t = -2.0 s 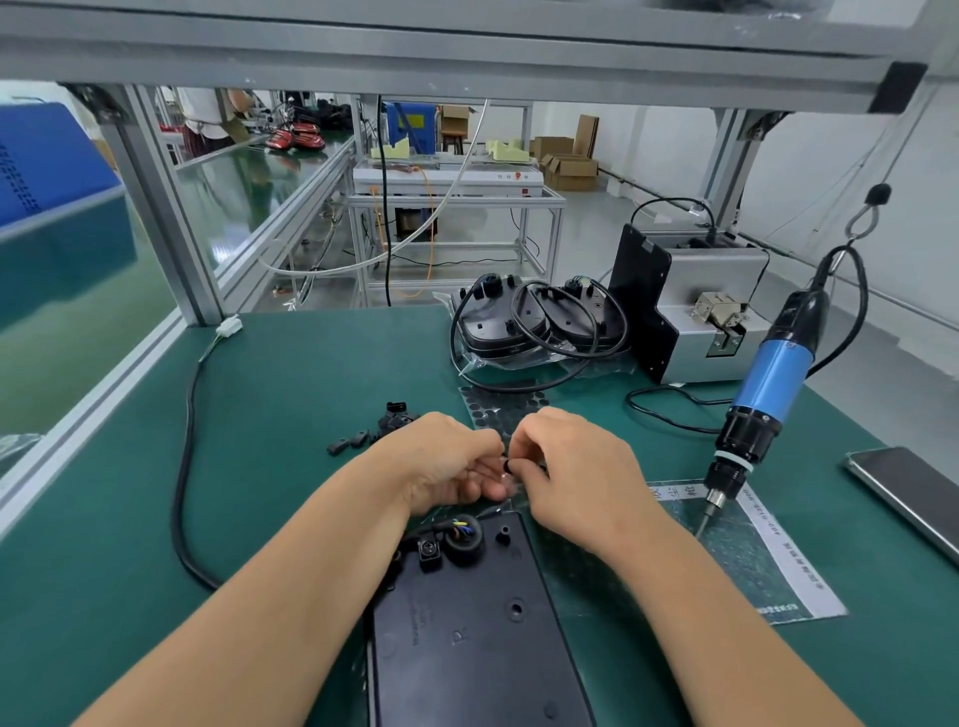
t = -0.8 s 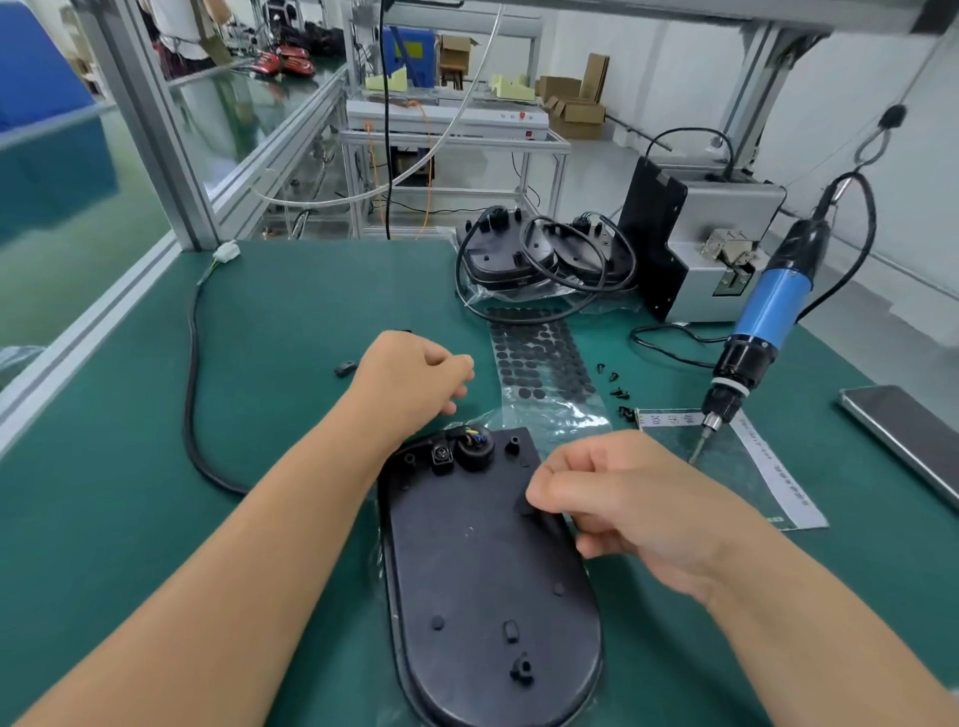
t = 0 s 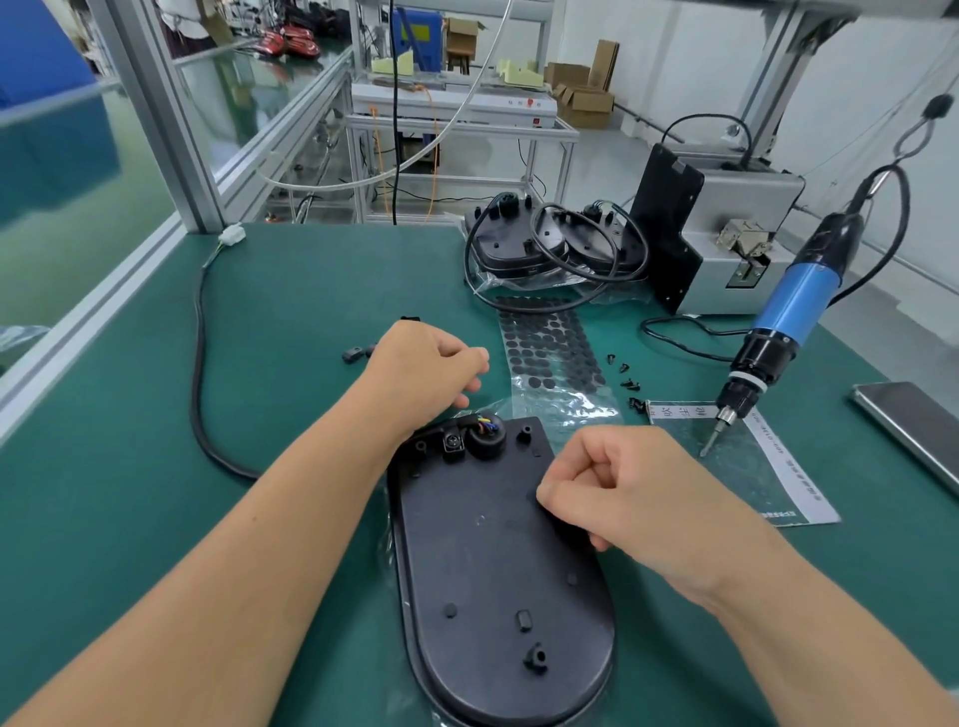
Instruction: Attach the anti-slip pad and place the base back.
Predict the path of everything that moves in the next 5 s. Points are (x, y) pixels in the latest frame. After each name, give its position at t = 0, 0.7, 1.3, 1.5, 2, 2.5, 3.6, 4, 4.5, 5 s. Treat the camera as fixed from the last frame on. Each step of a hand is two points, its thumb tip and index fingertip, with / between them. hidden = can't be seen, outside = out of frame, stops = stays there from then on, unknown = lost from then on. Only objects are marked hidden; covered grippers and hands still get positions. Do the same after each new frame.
black oval base with cable: (499, 570) (499, 570) (499, 570) (499, 570) (499, 570) (502, 573) outside outside outside outside
left hand: (478, 347)/(486, 374) (226, 347)/(148, 351) (317, 329)/(317, 313) (515, 485)/(504, 478) (476, 369)/(561, 295) (388, 506)/(359, 442) outside outside outside (142, 277)/(137, 279)
right hand: (532, 494)/(544, 498) (513, 476)/(553, 479) (537, 397)/(554, 448) (535, 352)/(508, 382) (542, 431)/(523, 438) (533, 468)/(541, 448) (190, 350)/(182, 387) (197, 374)/(193, 407) (198, 376)/(192, 402) (203, 371)/(197, 395)

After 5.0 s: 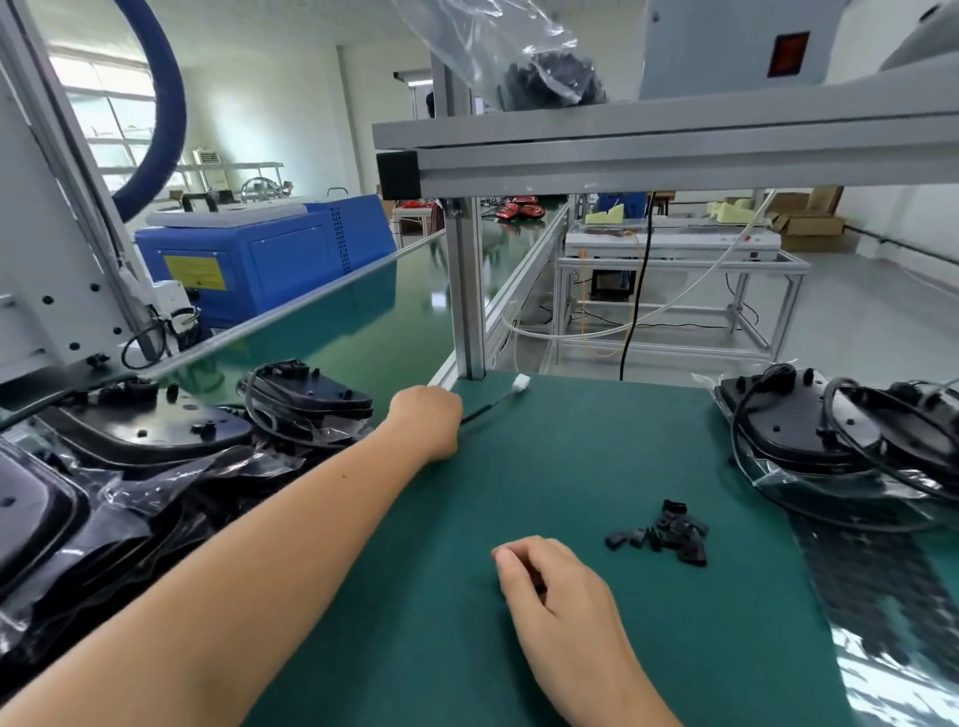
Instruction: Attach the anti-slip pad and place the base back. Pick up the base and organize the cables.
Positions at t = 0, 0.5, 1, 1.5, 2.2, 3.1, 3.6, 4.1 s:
black oval base with cable: (790, 420) (790, 420) (790, 420) (790, 420) (807, 417) (841, 443) (795, 490) outside
left hand: (436, 423)/(434, 426) (311, 375)/(287, 389) (333, 397)/(334, 396) (755, 390)/(732, 418) (812, 402)/(754, 418) (762, 442)/(782, 474) (722, 480)/(750, 493) outside
right hand: (501, 546)/(490, 566) (503, 546)/(494, 574) (548, 538)/(531, 552) outside outside (924, 494)/(902, 517) (951, 442)/(908, 428) outside

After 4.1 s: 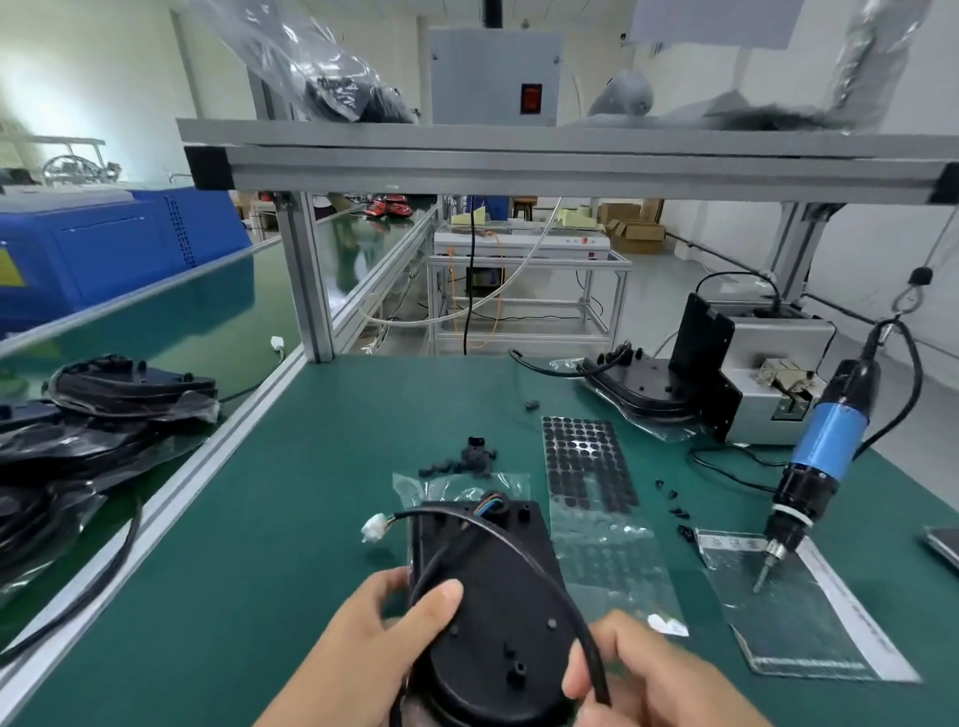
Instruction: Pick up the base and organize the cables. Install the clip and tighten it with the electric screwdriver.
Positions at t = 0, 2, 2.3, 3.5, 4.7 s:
black oval base with cable: (487, 615) (435, 594) (482, 611) (488, 635) (489, 641)
left hand: (458, 585)/(444, 569) (364, 400)/(351, 439) (376, 450)/(358, 453) (455, 500)/(454, 512) (454, 520)/(461, 521)
right hand: (568, 718)/(559, 719) (390, 535)/(372, 482) (476, 540)/(458, 521) (471, 526)/(468, 524) (468, 525)/(471, 530)

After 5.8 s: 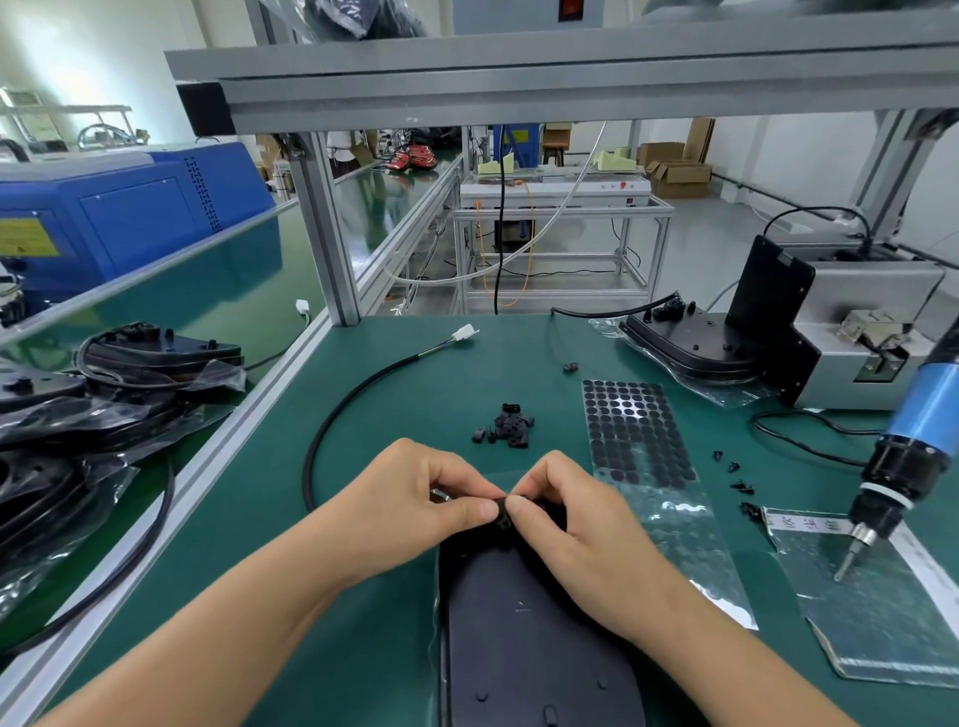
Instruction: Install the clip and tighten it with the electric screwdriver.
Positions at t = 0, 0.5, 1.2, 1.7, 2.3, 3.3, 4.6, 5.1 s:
black oval base with cable: (535, 637) (539, 640) (581, 657) (581, 657) (581, 657) (543, 637) (564, 649) (567, 651)
blue electric screwdriver: (926, 414) (926, 414) (926, 414) (956, 385) (922, 342) (731, 274) hidden hidden
small black cable clip: (503, 520) (502, 538) (502, 538) (502, 538) (502, 538) (502, 538) (513, 549) (514, 548)
small black screw: hidden hidden hidden hidden (657, 495) (582, 501) hidden hidden
left hand: (492, 510)/(506, 505) (511, 468)/(517, 477) (726, 449)/(724, 452) (759, 450)/(752, 437) (701, 517)/(714, 491) (519, 511)/(522, 517) (517, 528)/(502, 536) (527, 528)/(502, 537)
right hand: (506, 496)/(515, 507) (511, 505)/(502, 514) outside (936, 380)/(889, 402) (916, 346)/(826, 345) (775, 269)/(659, 303) unknown

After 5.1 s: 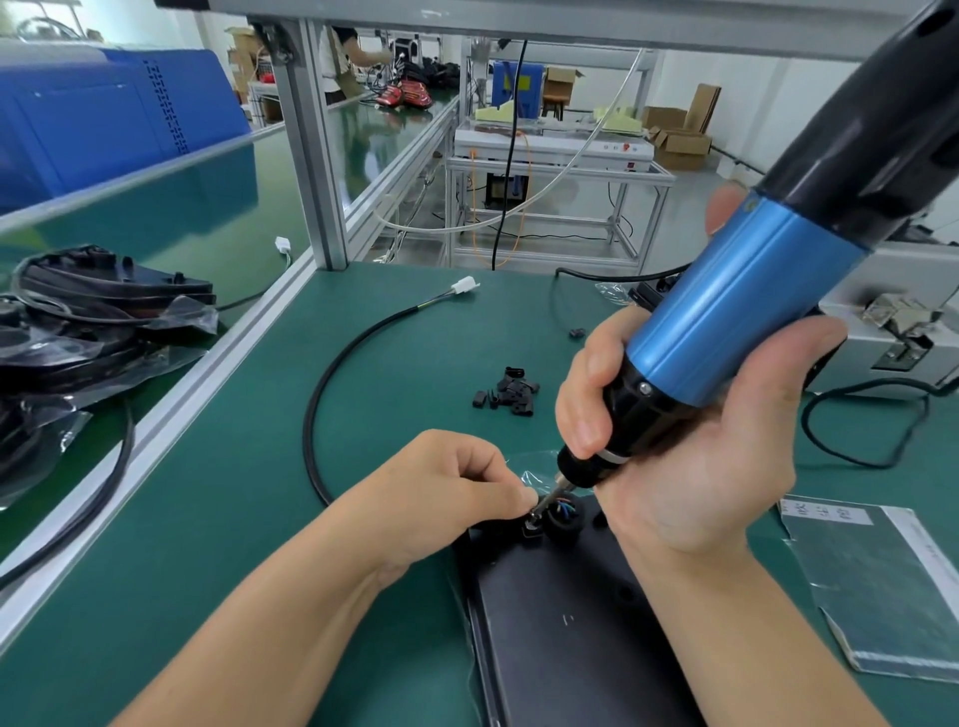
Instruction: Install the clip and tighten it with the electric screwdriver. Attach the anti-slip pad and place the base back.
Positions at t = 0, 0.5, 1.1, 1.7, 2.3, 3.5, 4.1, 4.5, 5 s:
black oval base with cable: (574, 634) (574, 634) (575, 639) (572, 641) (560, 645) (558, 563) stops
blue electric screwdriver: hidden (719, 313) (635, 300) (631, 292) (919, 269) outside outside stops
left hand: (548, 509)/(514, 515) (543, 503)/(516, 513) (541, 509)/(516, 520) (538, 507)/(522, 523) (548, 549)/(545, 519) (685, 489)/(661, 401) (685, 485)/(666, 419) (678, 476)/(668, 423) (671, 454)/(656, 429)

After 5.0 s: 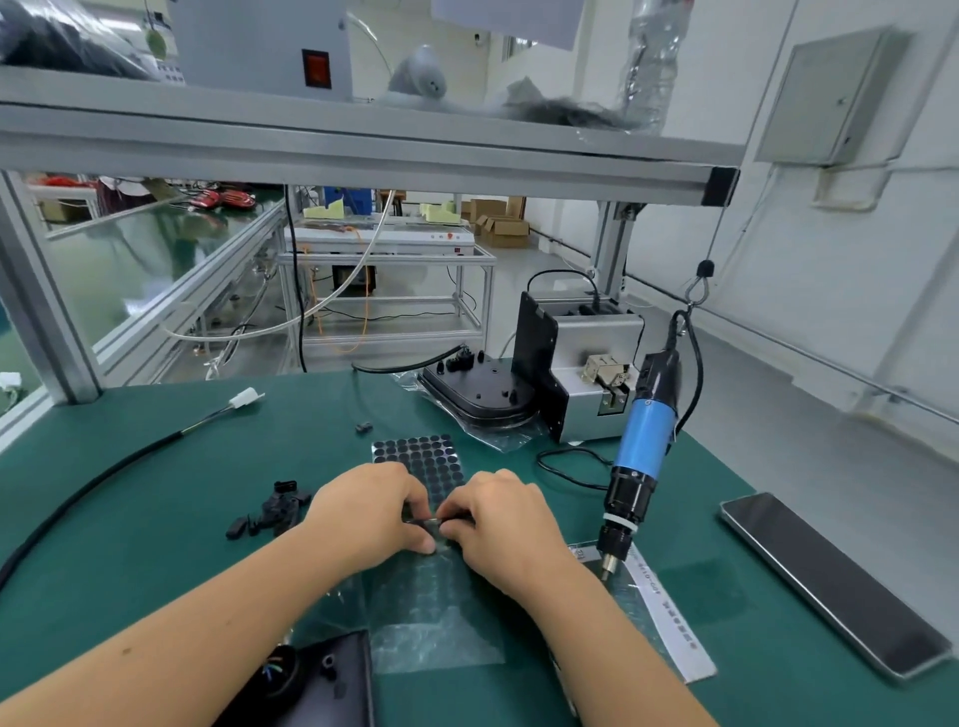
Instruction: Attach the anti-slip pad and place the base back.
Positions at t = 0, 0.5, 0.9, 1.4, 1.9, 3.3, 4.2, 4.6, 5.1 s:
black oval base with cable: (315, 693) (315, 693) (315, 693) (315, 693) (315, 693) outside outside outside outside
round black anti-slip pad: hidden hidden hidden hidden (297, 674) outside outside outside outside
left hand: (441, 537)/(429, 514) (442, 539)/(431, 512) (441, 537)/(431, 509) (441, 535)/(431, 508) (308, 560)/(332, 554) (272, 644)/(308, 655) (276, 647)/(312, 635) (12, 610)/outside outside
right hand: (438, 511)/(431, 507) (443, 519)/(443, 517) (444, 523)/(437, 511) (446, 511)/(443, 514) (329, 644)/(326, 679) outside outside/(363, 718) (361, 667)/(377, 698) (300, 617)/(279, 637)

